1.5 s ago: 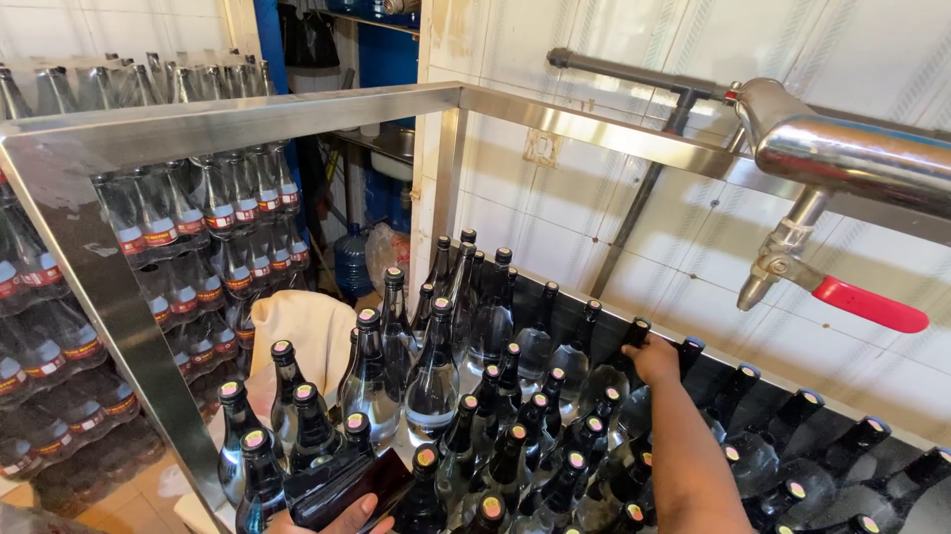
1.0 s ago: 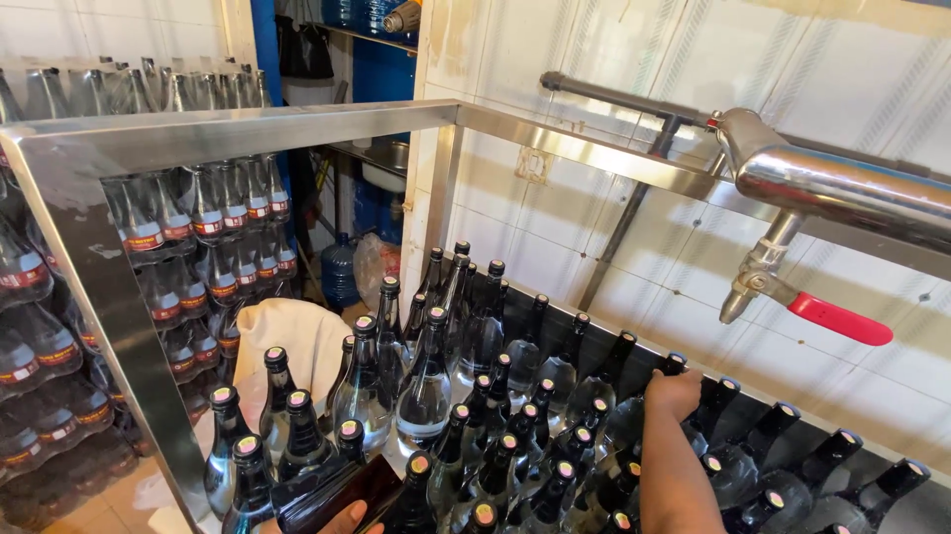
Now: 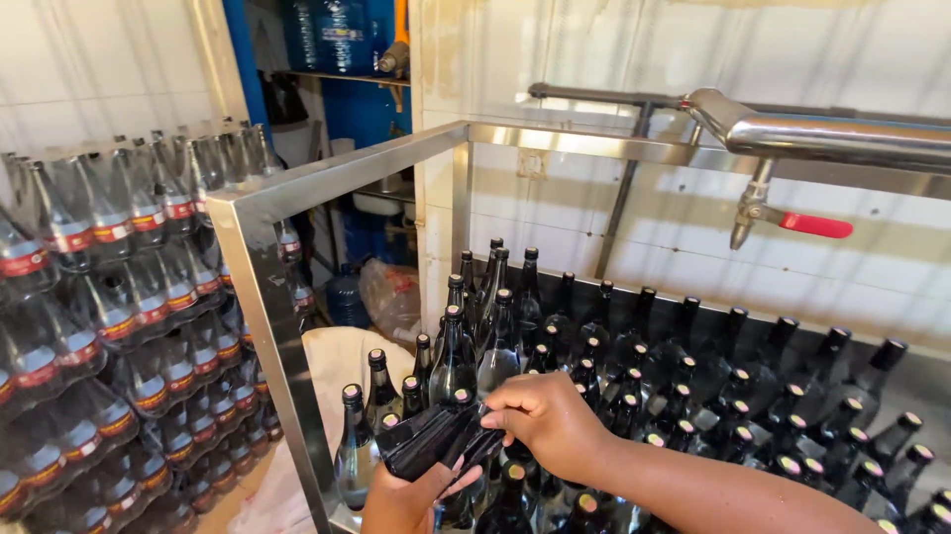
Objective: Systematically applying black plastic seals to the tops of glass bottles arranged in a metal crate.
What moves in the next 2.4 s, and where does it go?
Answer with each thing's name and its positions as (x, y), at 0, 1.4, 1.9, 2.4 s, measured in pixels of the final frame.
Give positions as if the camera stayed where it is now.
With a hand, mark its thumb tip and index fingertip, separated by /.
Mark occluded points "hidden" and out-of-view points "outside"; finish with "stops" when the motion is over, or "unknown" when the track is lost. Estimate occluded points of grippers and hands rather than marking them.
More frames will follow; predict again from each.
stack of black plastic seals: (431, 442) hidden hidden (397, 452)
black plastic seal: (478, 435) (604, 283) (604, 274) hidden
right hand: (484, 415)/(483, 418) (616, 283)/(610, 280) (595, 289)/(621, 272) (555, 271)/(577, 268)

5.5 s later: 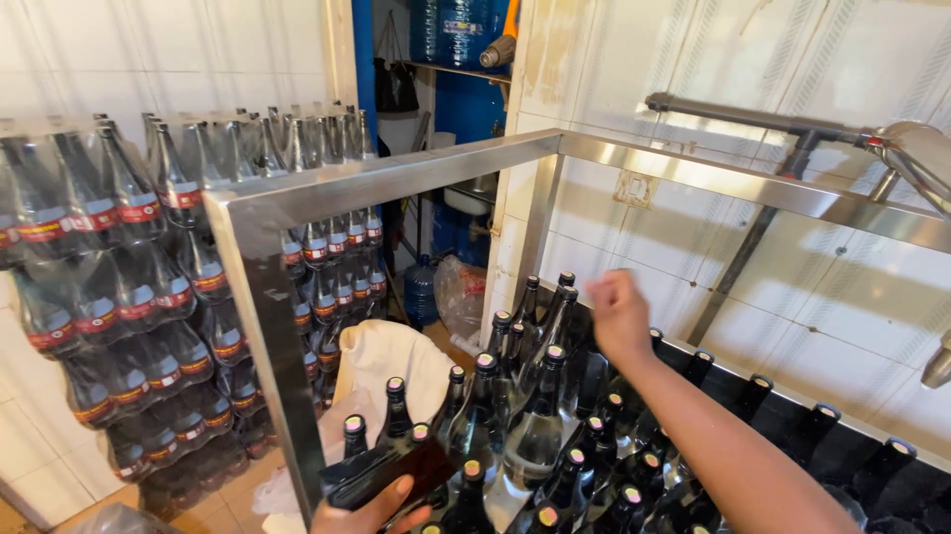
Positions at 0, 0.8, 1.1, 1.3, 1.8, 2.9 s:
stack of black plastic seals: (389, 473) (408, 472) (399, 479) (401, 486) (407, 489) (390, 480)
black plastic seal: hidden (454, 459) (450, 470) (444, 481) (457, 483) (448, 483)
left hand: (408, 469)/(399, 467) (429, 486)/(425, 472) (420, 488)/(412, 472) (418, 495)/(417, 476) (432, 495)/(429, 488) (418, 500)/(404, 488)
right hand: (599, 285)/(599, 288) (458, 465)/(478, 446) (465, 480)/(469, 453) (459, 484)/(477, 487) (475, 466)/(485, 471) (468, 477)/(486, 481)

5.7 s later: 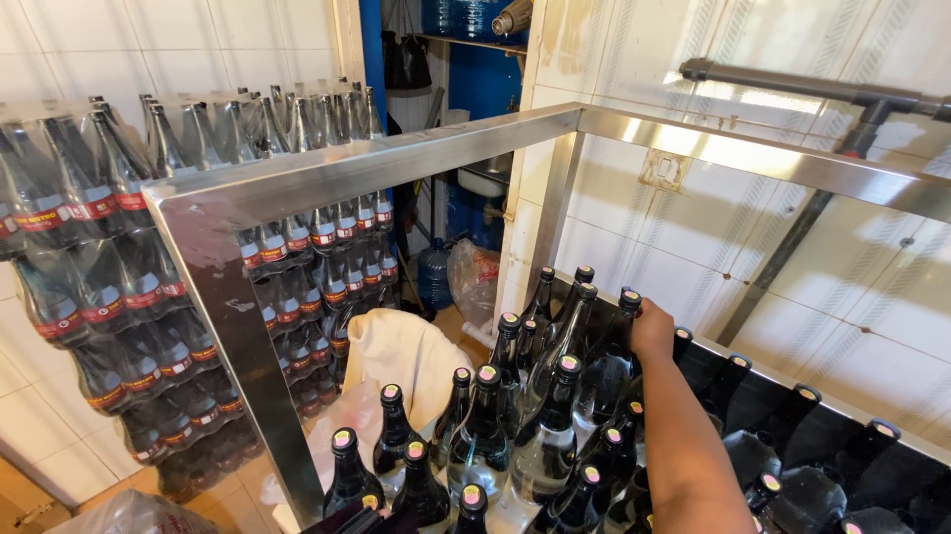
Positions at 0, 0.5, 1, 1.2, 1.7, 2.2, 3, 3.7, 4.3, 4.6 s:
stack of black plastic seals: hidden hidden outside outside outside outside outside (463, 505) (478, 515) (481, 526)
black plastic seal: hidden hidden hidden hidden hidden outside outside (641, 475) (594, 470) (589, 475)
right hand: (618, 313)/(630, 304) (627, 322)/(630, 317) (677, 338)/(683, 348) outside outside outside outside (653, 483)/(675, 495) (592, 500)/(578, 457) (573, 505)/(587, 467)

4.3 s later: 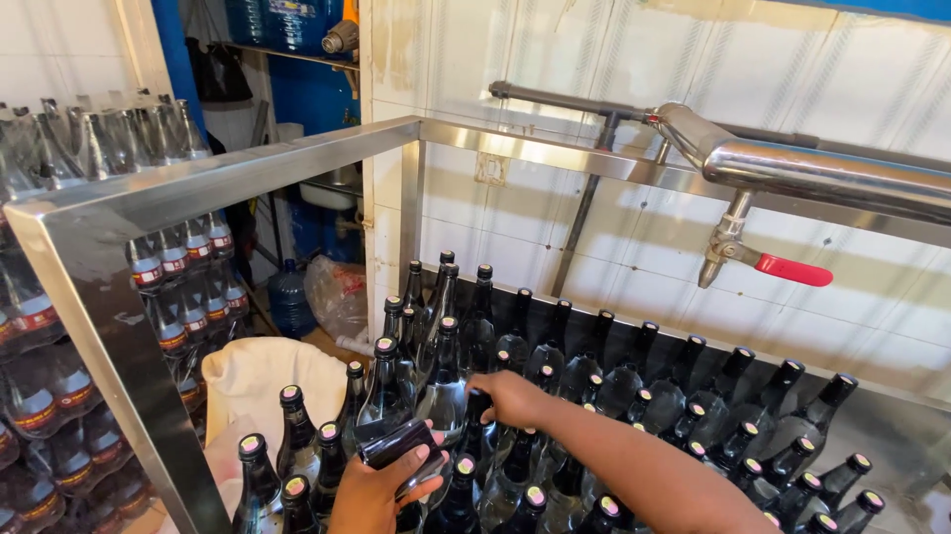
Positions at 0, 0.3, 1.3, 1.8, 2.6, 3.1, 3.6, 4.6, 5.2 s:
stack of black plastic seals: (398, 445) (402, 452) (423, 444) (410, 438) (410, 453) (410, 462) (406, 464) (429, 450) (426, 460)
black plastic seal: hidden hidden (464, 438) (481, 405) (487, 353) (482, 372) (485, 368) hidden hidden
left hand: (419, 439)/(423, 427) (421, 445)/(424, 436) (441, 453)/(406, 477) (429, 444)/(437, 421) (423, 455)/(421, 447) (422, 462)/(425, 455) (416, 465)/(412, 455) (448, 460)/(450, 432) (441, 464)/(451, 430)
right hand: (481, 425)/(465, 396) (468, 437)/(473, 406) (479, 416)/(479, 410) (509, 391)/(492, 392) (478, 365)/(479, 339) (473, 361)/(495, 372) (489, 381)/(477, 371) (479, 403)/(497, 419) (489, 415)/(501, 399)

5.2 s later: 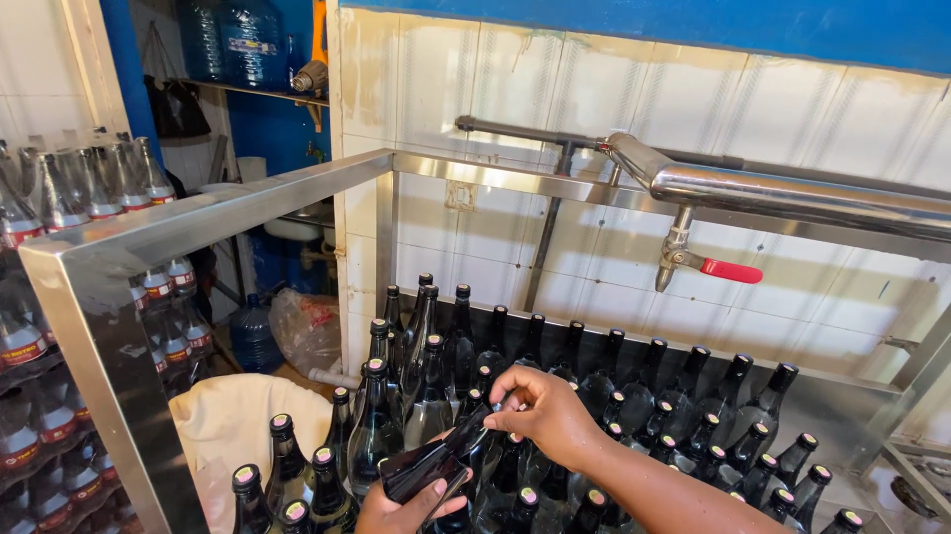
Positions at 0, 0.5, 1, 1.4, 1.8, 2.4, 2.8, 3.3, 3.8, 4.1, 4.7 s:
stack of black plastic seals: (425, 470) (431, 469) (439, 460) (448, 459) (442, 458) (441, 458) (442, 457) (431, 456) (439, 454) (441, 455) (449, 452)
black plastic seal: (471, 430) (480, 434) (499, 369) (492, 383) (480, 393) (465, 403) hidden hidden hidden hidden hidden
black plastic seal: hidden hidden hidden hidden hidden hidden hidden (461, 430) (498, 365) (494, 367) (490, 359)
left hand: (441, 471)/(446, 440) (447, 471)/(453, 441) (455, 459)/(455, 444) (459, 453)/(455, 441) (462, 457)/(460, 452) (457, 456)/(442, 450) (468, 452)/(462, 451) (453, 450)/(466, 458) (450, 451)/(452, 453) (452, 452)/(457, 457) (457, 450)/(456, 476)
right hand: (483, 419)/(493, 404) (508, 429)/(493, 415) (523, 369)/(510, 363) (504, 379)/(512, 387) (469, 377)/(474, 379) (473, 420)/(451, 381) (469, 448)/(476, 430) (469, 416)/(481, 417) (515, 358)/(520, 367) (514, 362)/(519, 359) (492, 348)/(483, 347)

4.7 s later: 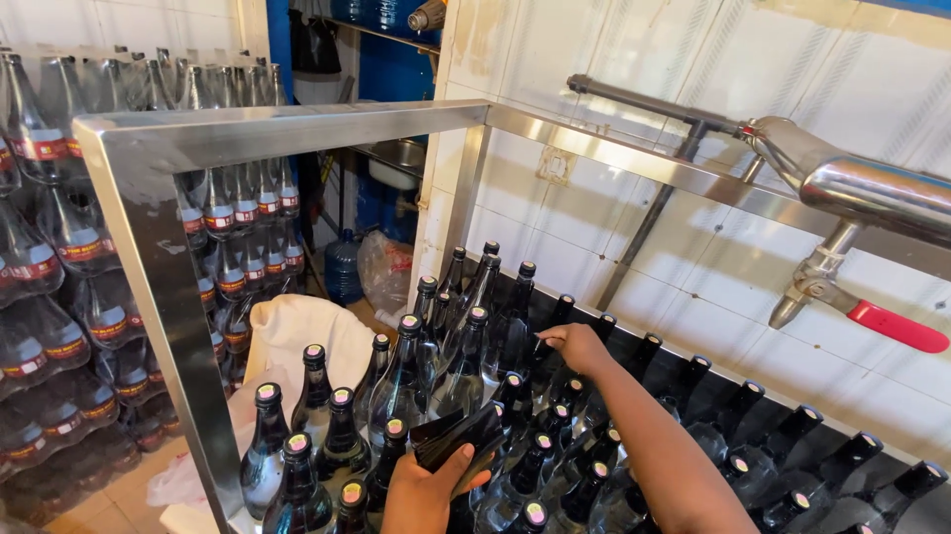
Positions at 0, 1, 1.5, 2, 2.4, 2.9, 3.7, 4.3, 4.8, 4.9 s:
stack of black plastic seals: (459, 439) (460, 441) (459, 441) (452, 440) (442, 445) (439, 451) stops
black plastic seal: hidden hidden hidden hidden (485, 431) (497, 444) (559, 442) (539, 447) (525, 456) (530, 455)
left hand: (468, 440)/(460, 466) (466, 444)/(466, 449) (466, 446)/(467, 450) (462, 439)/(461, 456) (463, 446)/(463, 432) (465, 456)/(469, 462) (464, 453)/(472, 447) (465, 455)/(470, 457) (467, 454)/(471, 471) (467, 455)/(443, 492)
right hand: (546, 339)/(536, 336) (521, 367)/(530, 343) (523, 375)/(526, 356) (532, 344)/(544, 347) (490, 425)/(505, 435) (515, 439)/(519, 426) (575, 441)/(570, 435) (545, 460)/(524, 446) (522, 484)/(520, 445) (532, 476)/(522, 443)

